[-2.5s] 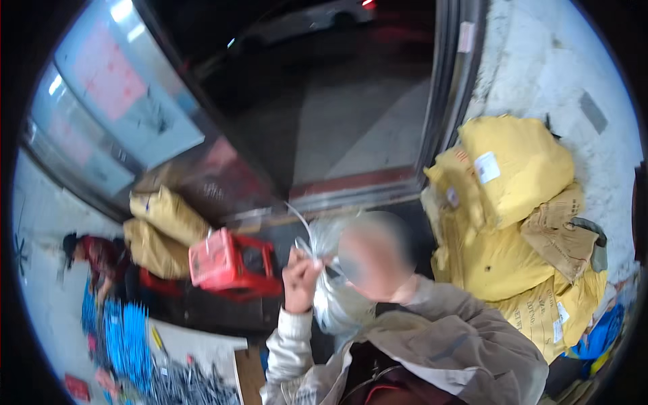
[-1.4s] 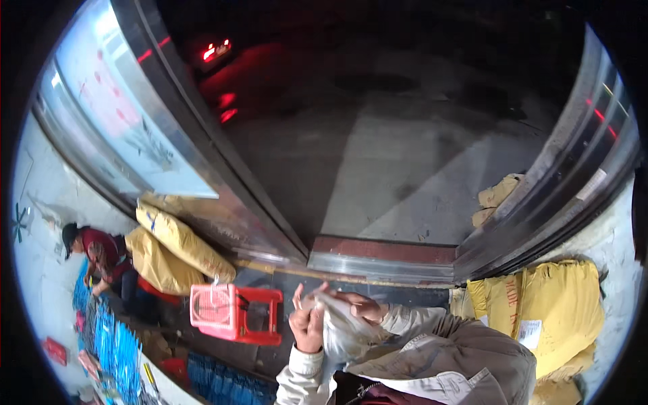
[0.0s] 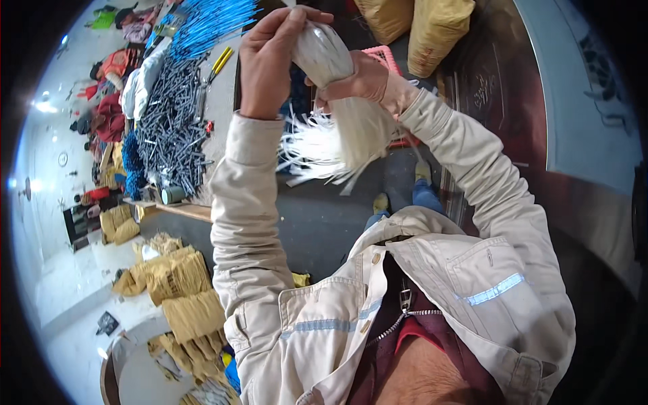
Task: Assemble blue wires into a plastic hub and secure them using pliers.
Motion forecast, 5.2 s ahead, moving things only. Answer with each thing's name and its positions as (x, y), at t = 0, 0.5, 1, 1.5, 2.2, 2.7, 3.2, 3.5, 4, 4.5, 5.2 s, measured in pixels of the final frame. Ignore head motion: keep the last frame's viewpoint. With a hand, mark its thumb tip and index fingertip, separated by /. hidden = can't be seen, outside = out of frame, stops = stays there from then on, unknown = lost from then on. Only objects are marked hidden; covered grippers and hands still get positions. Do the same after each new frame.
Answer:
bundle of white plastic strings: (344, 101) (297, 132) (312, 179) (266, 184) (267, 157) (274, 136) (253, 144) (239, 160) (235, 165) (241, 147) (239, 132)
left hand: (299, 10)/(318, 16) (196, 108)/(221, 94) (283, 172)/(296, 169) (275, 182)/(288, 180) (270, 150)/(279, 142) (284, 128)/(290, 120) (265, 140)/(264, 133) (253, 146)/(245, 138) (239, 145)/(233, 140) (252, 143)/(244, 137) (253, 139)/(246, 132)
right hand: (322, 100)/(309, 86) (325, 164)/(317, 150) (319, 153)/(307, 143) (269, 152)/(272, 166) (287, 115)/(284, 132) (296, 131)/(285, 129) (284, 127)/(278, 127) (267, 140)/(260, 138) (255, 136)/(250, 134) (260, 133)/(257, 133) (251, 121)/(250, 120)

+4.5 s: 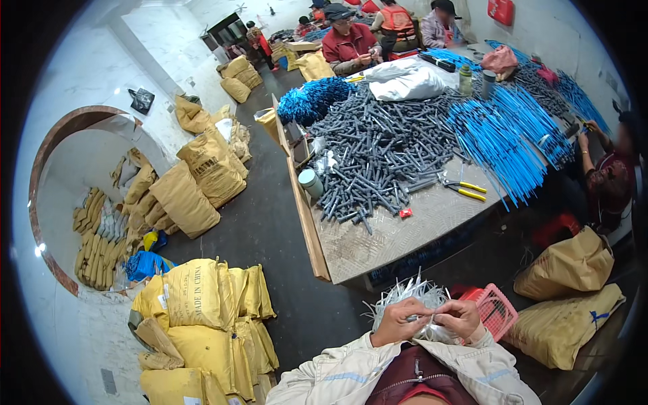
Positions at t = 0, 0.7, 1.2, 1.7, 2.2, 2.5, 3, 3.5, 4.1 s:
bundle of white plastic strings: (417, 304) (436, 310) (444, 313) (442, 318) (443, 322) (438, 322) (436, 319) (445, 319) (455, 303)
left hand: (426, 320)/(430, 311) (434, 329)/(440, 321) (439, 333)/(444, 324) (439, 336)/(444, 327) (434, 340)/(440, 333) (436, 341)/(442, 334) (435, 340)/(440, 338) (435, 324)/(435, 327) (451, 300)/(454, 298)
right hand: (436, 319)/(435, 314) (451, 322)/(450, 318) (469, 332)/(461, 315) (459, 324)/(455, 321) (482, 319)/(471, 321) (462, 339)/(464, 328) (466, 338)/(460, 348) (457, 361)/(459, 363) (505, 287)/(491, 298)

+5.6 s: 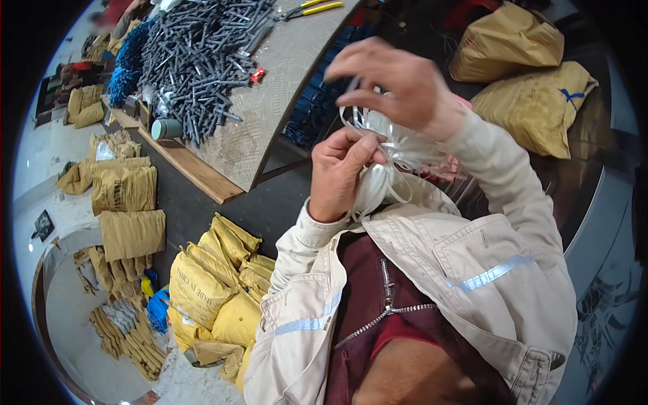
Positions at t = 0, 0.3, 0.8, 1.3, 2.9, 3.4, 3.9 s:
bundle of white plastic strings: (390, 150) (377, 126) (385, 114) (393, 128) (387, 125) (385, 132) (377, 137)
left hand: (369, 141)/(378, 140) (375, 138)/(382, 135) (388, 134)/(385, 129) (389, 145)/(360, 119) (395, 149)/(377, 140) (378, 145)/(372, 139) (374, 169)/(371, 165)
right hand: (347, 98)/(346, 76) (394, 141)/(395, 123) (398, 142)/(401, 130) (398, 135)/(399, 131) (392, 131)/(389, 136) (393, 133)/(391, 140) (400, 134)/(398, 142)

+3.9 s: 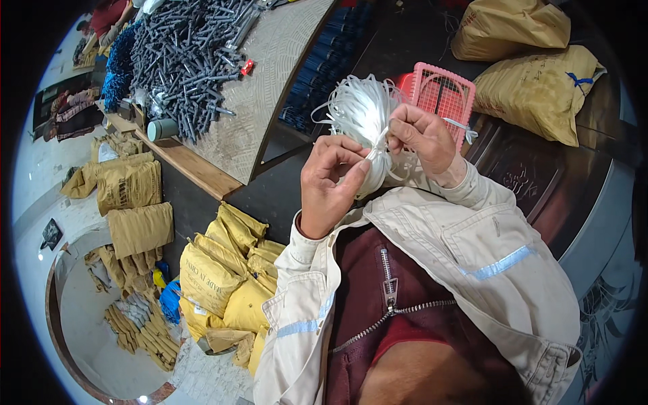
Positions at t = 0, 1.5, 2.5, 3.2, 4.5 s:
bundle of white plastic strings: (367, 130) (346, 130) (300, 115) (310, 95) (428, 37)
left hand: (365, 164)/(361, 160) (346, 147)/(345, 139) (304, 131)/(305, 122) (285, 113)/(284, 107) (330, 178)/(330, 173)
right hand: (392, 126)/(390, 133) (374, 176)/(378, 168) (328, 153)/(328, 144) (350, 65)/(354, 67) outside

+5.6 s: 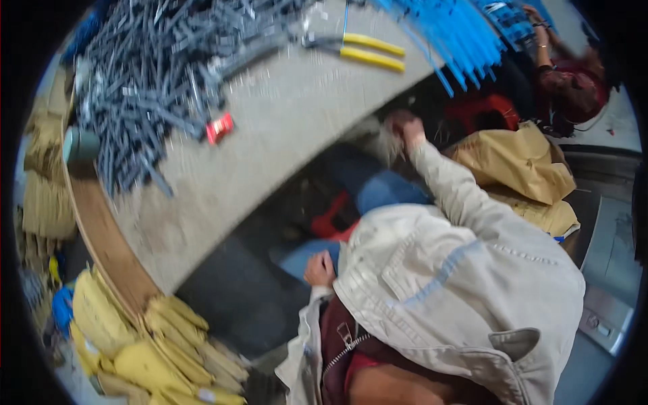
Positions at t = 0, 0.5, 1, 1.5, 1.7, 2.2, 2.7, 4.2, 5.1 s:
bundle of white plastic strings: (377, 140) (374, 117) (359, 104) hidden hidden hidden hidden hidden hidden
left hand: (328, 256)/(327, 255) (337, 253)/(335, 252) (345, 243)/(341, 242) (343, 235)/(340, 234) (344, 236)/(339, 236) (347, 231)/(342, 232) (352, 226)/(348, 224) (358, 201)/(361, 201) (349, 191)/(351, 184)
right hand: (394, 119)/(392, 117) (374, 82)/(375, 80) (341, 39)/(344, 36) (283, 30)/(285, 25) (276, 46)/(277, 42) (296, 70)/(297, 64) (388, 136)/(388, 143) outside unknown

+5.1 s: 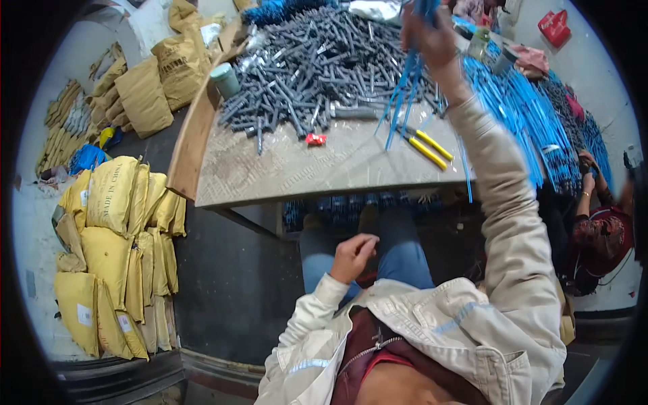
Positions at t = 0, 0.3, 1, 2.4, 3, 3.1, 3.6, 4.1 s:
bunch of blue wires with black joints: (413, 51) (382, 25) (347, 174) (338, 179) (375, 154) (397, 152) (382, 163) (424, 153)
left hand: (370, 242)/(374, 239) (329, 225)/(336, 219) (293, 149)/(298, 147) (307, 169)/(305, 148) (340, 180)/(338, 161) (349, 185)/(351, 166) (309, 148)/(314, 138) (351, 168)/(350, 157)
right hand: (408, 15)/(403, 18) (393, 44)/(378, 52) (384, 217)/(375, 216) (424, 187)/(413, 197) (391, 169)/(382, 164) (423, 140)/(409, 135) (401, 180)/(391, 169) (428, 137)/(427, 126)

